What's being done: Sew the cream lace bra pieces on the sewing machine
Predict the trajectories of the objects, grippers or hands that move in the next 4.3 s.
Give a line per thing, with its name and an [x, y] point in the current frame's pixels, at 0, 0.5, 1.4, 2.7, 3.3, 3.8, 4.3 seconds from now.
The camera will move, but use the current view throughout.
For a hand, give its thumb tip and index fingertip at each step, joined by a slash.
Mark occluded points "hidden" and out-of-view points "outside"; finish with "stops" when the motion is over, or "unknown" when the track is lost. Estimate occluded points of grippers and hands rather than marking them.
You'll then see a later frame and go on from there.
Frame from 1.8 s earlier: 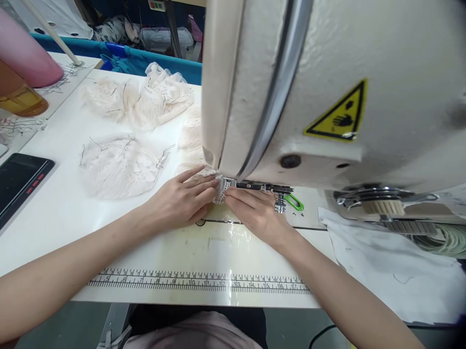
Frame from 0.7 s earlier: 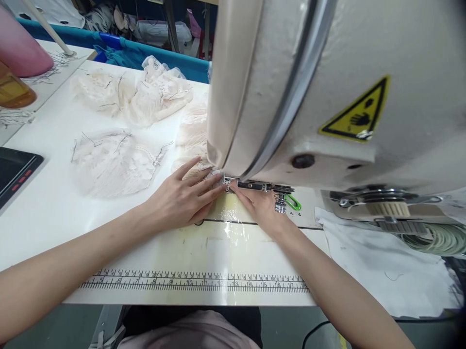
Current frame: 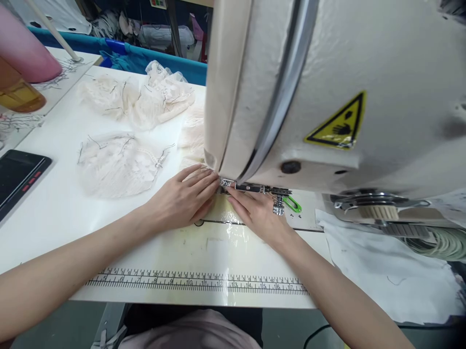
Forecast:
cream lace bra piece: [120, 165] [120, 165] [120, 165] [111, 156] [35, 147] [47, 170] [74, 227]
left hand: [214, 198]/[221, 187] [214, 199]/[228, 188] [215, 200]/[222, 187] [139, 167]/[142, 166] outside unknown
right hand: [231, 199]/[228, 189] [230, 202]/[226, 192] [237, 195]/[233, 187] [241, 193]/[237, 187] stops

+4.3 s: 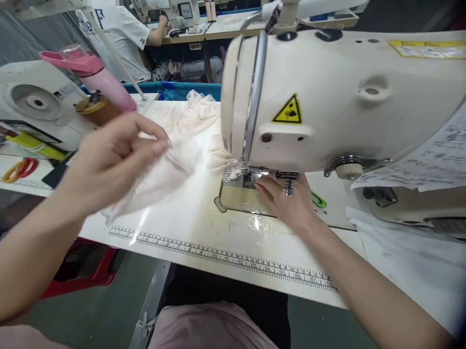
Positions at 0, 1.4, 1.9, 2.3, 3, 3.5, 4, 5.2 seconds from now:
cream lace bra piece: [160, 179] [233, 212] [233, 214] [235, 189] [237, 189] [235, 186] [234, 182] [225, 175]
left hand: [183, 158]/[176, 158] [248, 200]/[250, 186] [248, 199]/[250, 183] [244, 216]/[244, 208] [239, 209]/[237, 204] [233, 198]/[238, 204] [236, 204]/[243, 202] [228, 192]/[237, 193]
right hand: [260, 183]/[259, 183] [261, 191]/[254, 188] [261, 191]/[251, 184] [265, 194]/[255, 200] [254, 205]/[252, 209] [253, 205]/[246, 206] [253, 199]/[247, 201] [249, 199]/[239, 200]

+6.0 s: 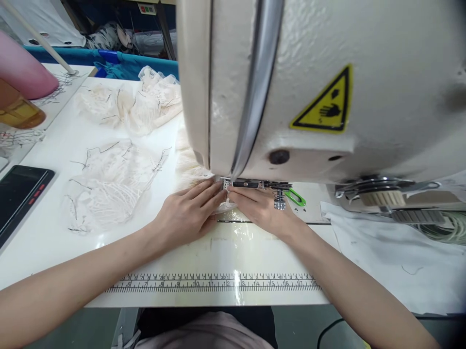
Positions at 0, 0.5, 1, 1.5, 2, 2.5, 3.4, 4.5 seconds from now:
cream lace bra piece: [198, 178] [198, 177] [198, 176] [198, 176] [197, 173] [196, 172] [196, 170] [195, 165]
left hand: [215, 208]/[226, 192] [217, 204]/[228, 190] [211, 200]/[219, 194] [204, 199]/[216, 196] [214, 204]/[222, 190] [217, 204]/[223, 189] [214, 204]/[224, 192] [214, 200]/[222, 189]

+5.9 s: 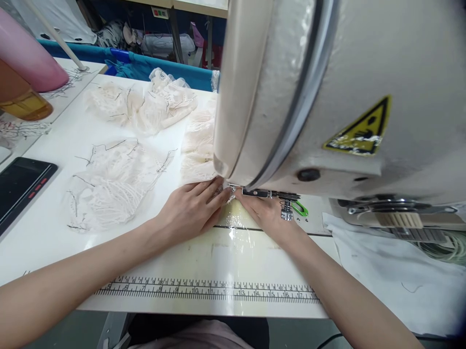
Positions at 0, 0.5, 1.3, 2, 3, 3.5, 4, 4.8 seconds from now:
right hand: [246, 195]/[232, 191] [235, 208]/[230, 197] [231, 208]/[228, 192] [234, 204]/[234, 191] [237, 201]/[234, 189] stops

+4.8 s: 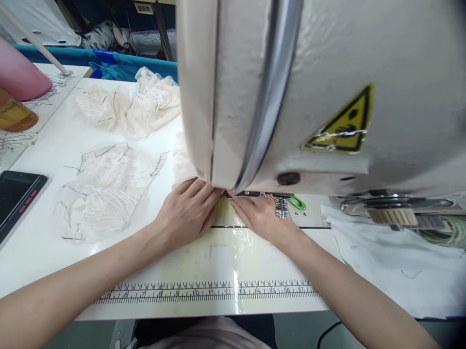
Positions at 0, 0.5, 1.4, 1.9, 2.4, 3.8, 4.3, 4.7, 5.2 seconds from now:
cream lace bra piece: [184, 166] [189, 159] [193, 179] [193, 179] [193, 179] [193, 179] hidden hidden hidden
cream lace bra piece: [100, 199] [100, 199] [100, 199] [205, 260] [216, 260] [211, 216] [209, 214] [211, 213] [205, 202]
left hand: [216, 204]/[224, 192] [214, 203]/[222, 188] [151, 219]/[153, 199] [176, 320]/[195, 308] [205, 239]/[203, 234] [214, 212]/[229, 197] [213, 208]/[226, 194] [213, 207]/[227, 194] [205, 253]/[214, 239]
right hand: [234, 202]/[233, 192] [239, 204]/[229, 197] [233, 203]/[231, 198] [235, 205]/[226, 193] [225, 241]/[216, 210] [241, 206]/[226, 200] [247, 206]/[228, 198] [247, 203]/[232, 198] [252, 201]/[235, 202]

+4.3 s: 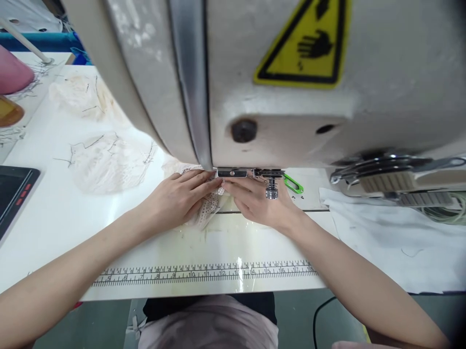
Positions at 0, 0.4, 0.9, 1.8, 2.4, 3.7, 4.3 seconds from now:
cream lace bra piece: [204, 201] [205, 199] [198, 189] [209, 188] [206, 190] [200, 181] [192, 173]
left hand: [206, 194]/[220, 180] [206, 193]/[220, 180] [198, 237]/[206, 223] [203, 189]/[207, 197] [203, 194]/[223, 183] [207, 196]/[218, 181] [201, 195]/[222, 185]
right hand: [242, 191]/[222, 184] [241, 187]/[226, 183] [245, 185]/[229, 187] [234, 191]/[224, 191] [228, 195]/[218, 199] [242, 185]/[227, 191] [236, 184]/[226, 189]

